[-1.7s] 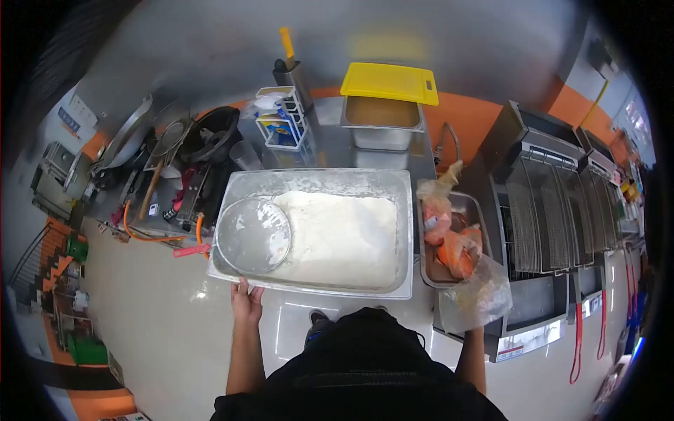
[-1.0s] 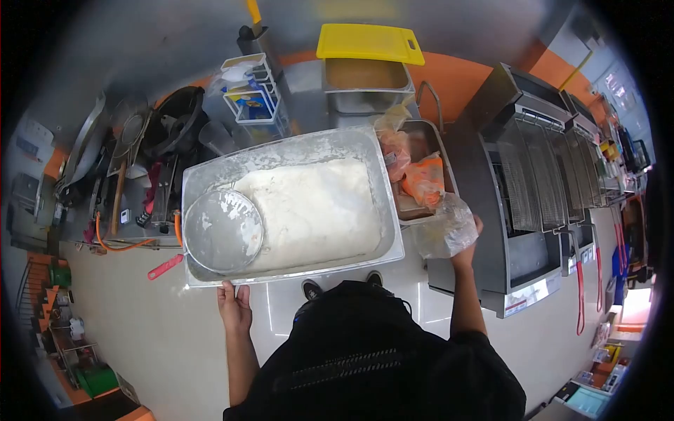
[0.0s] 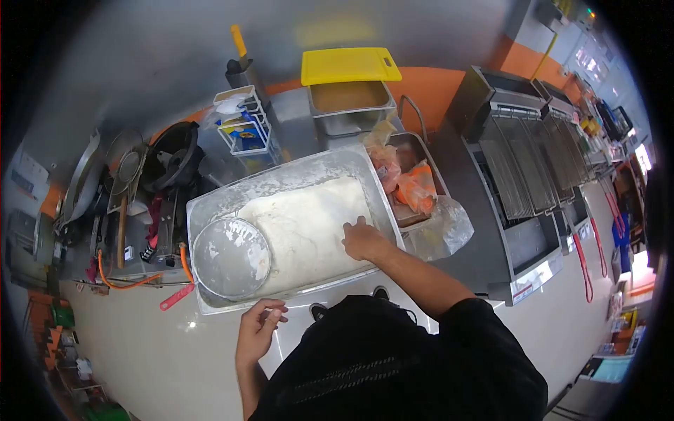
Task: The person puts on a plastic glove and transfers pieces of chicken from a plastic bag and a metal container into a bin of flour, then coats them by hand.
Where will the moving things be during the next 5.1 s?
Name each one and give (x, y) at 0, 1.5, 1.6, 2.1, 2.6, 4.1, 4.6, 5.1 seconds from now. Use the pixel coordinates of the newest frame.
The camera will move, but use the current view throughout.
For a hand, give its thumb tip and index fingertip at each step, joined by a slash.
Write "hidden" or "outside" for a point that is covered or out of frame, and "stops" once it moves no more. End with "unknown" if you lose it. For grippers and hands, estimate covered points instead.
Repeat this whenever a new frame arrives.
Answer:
left hand: (279, 308)/(282, 303) (323, 256)/(322, 257) (325, 257)/(323, 257) (365, 280)/(357, 276) (367, 263)/(359, 255) (305, 248)/(298, 246) (304, 243)/(297, 241) (300, 242)/(293, 242)
right hand: (349, 238)/(351, 231) (306, 202)/(294, 203) (299, 204)/(290, 197) (315, 175)/(273, 182) (319, 177)/(279, 176) (293, 232)/(282, 220) (278, 218)/(281, 212) (294, 216)/(277, 201)

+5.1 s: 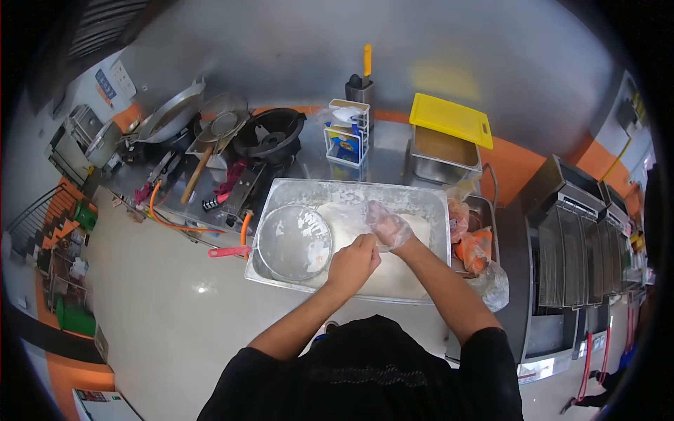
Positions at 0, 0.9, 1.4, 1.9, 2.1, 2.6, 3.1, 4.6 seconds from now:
left hand: (375, 250)/(370, 247) (374, 242)/(373, 237) (380, 248)/(376, 235) (390, 247)/(389, 240) (392, 249)/(390, 245) (419, 284)/(420, 279) (343, 300)/(345, 295) (316, 330)/(315, 329)
right hand: (372, 229)/(363, 211) (359, 243)/(356, 229) (370, 221)/(371, 197) (399, 206)/(376, 202) (402, 208)/(388, 200) (419, 207)/(393, 200) (480, 207)/(466, 200) (486, 223)/(488, 223)

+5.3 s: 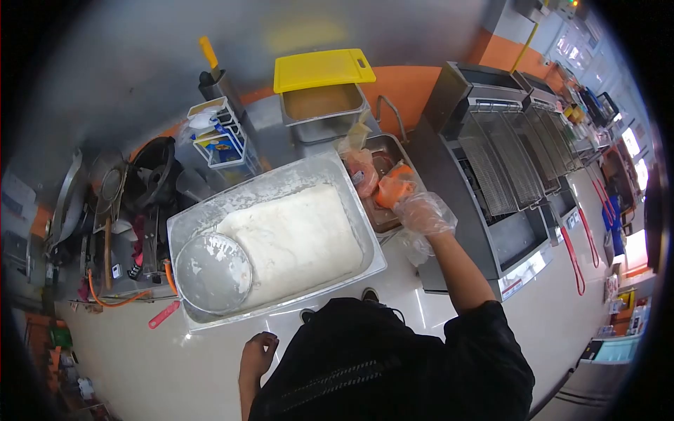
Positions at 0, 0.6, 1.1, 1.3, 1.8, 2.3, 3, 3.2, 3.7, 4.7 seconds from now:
clear plastic bag with orange marinade: (408, 205) (406, 196) (406, 196) (407, 197) (411, 187) (410, 192) (411, 194) (413, 189) (411, 188) (407, 205)
lobed raw chicken piece: hidden hidden hidden hidden (393, 183) (399, 182) (410, 175) (423, 161) (441, 136) (412, 156)
left hand: (276, 339)/(274, 338) (275, 349)/(274, 348) (272, 350)/(269, 348) (271, 349)/(269, 346) (357, 261)/(357, 251) (373, 188)/(374, 179) (361, 175)/(360, 171) (361, 174)/(361, 169) (364, 174)/(364, 166) (319, 288)/(319, 278)
right hand: (396, 202)/(402, 198) (387, 191)/(388, 183) (390, 189)/(393, 184) (396, 196)/(395, 187) (399, 193)/(400, 182) (407, 201)/(400, 182) (424, 179)/(421, 160) (431, 162)/(431, 147) (439, 132)/(439, 124) (412, 145)/(402, 140)

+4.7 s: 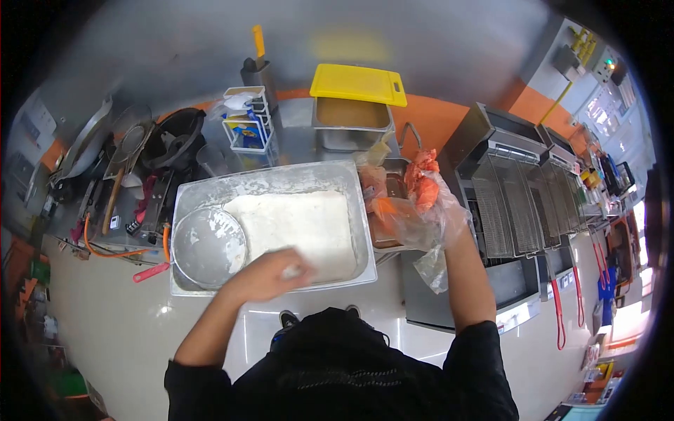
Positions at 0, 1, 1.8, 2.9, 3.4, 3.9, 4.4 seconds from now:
clear plastic bag with orange marinade: (409, 225) (401, 222) (388, 216) stops
lobed raw chicken piece: (423, 180) (415, 168) (284, 270) (296, 279) (281, 222) (280, 229) (280, 229)
left hand: (309, 279)/(311, 270) (247, 367)/(248, 375) (253, 379)/(255, 382) (250, 364)/(256, 367) (247, 368)/(253, 370) (246, 354)/(249, 353) (311, 309)/(315, 307)
right hand: (425, 170)/(418, 164) (407, 156)/(404, 153) (237, 248)/(230, 194) (213, 251)/(206, 203) (233, 213)/(231, 179) (292, 206)/(290, 184) (390, 154)/(397, 141)

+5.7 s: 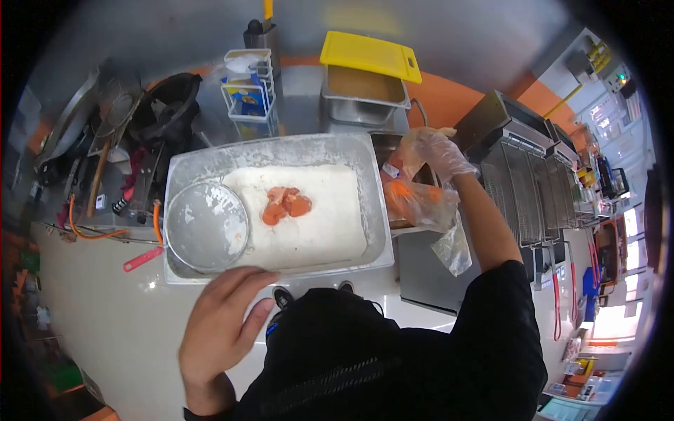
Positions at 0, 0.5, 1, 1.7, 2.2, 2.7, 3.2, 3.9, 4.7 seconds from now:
yellowish plastic bag of chicken: (412, 156) (410, 170) (411, 167) (409, 154) (414, 164) (414, 163) (406, 158) (428, 163) (428, 163)
raw chicken piece with skin: hidden hidden hidden hidden hidden hidden (414, 149) (355, 138) (247, 223)
left hand: (265, 304)/(272, 281) (341, 345)/(359, 308) (258, 356)/(251, 352) (256, 367)/(256, 366) (255, 363)/(254, 362) (253, 370)/(254, 370) (254, 369)/(255, 369) (253, 364)/(253, 364) (249, 364)/(249, 364)
right hand: (425, 147)/(423, 141) (408, 170)/(402, 162) (420, 167)/(419, 162) (414, 144)/(413, 138) (425, 168)/(427, 162) (420, 164)/(419, 159) (422, 143)/(419, 135) (376, 139)/(381, 124) (339, 244)/(314, 232)

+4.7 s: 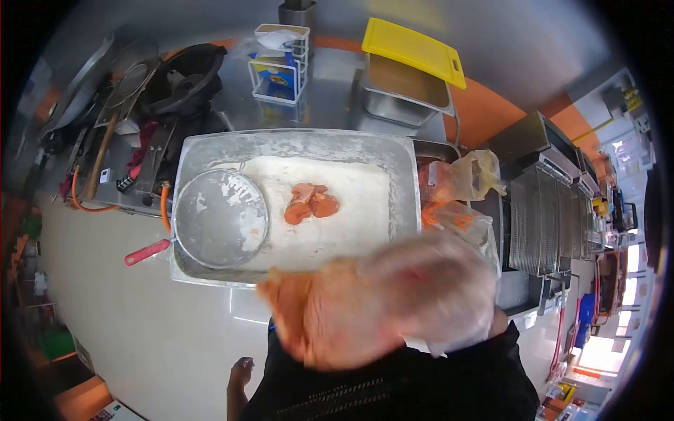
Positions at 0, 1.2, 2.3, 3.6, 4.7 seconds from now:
yellowish plastic bag of chicken: (460, 178) (460, 178) (460, 178) (460, 178) (448, 184)
raw chicken piece with skin: (329, 314) (328, 243) (334, 239) (348, 241) (348, 241)
left hand: (250, 359)/(250, 358) (258, 355)/(260, 354) (254, 340)/(254, 338) (263, 319)/(269, 309) (261, 351)/(259, 348)
right hand: (432, 329)/(398, 306) (335, 244)/(347, 228) (338, 233)/(343, 230) (414, 197)/(420, 182) (451, 177)/(457, 176)

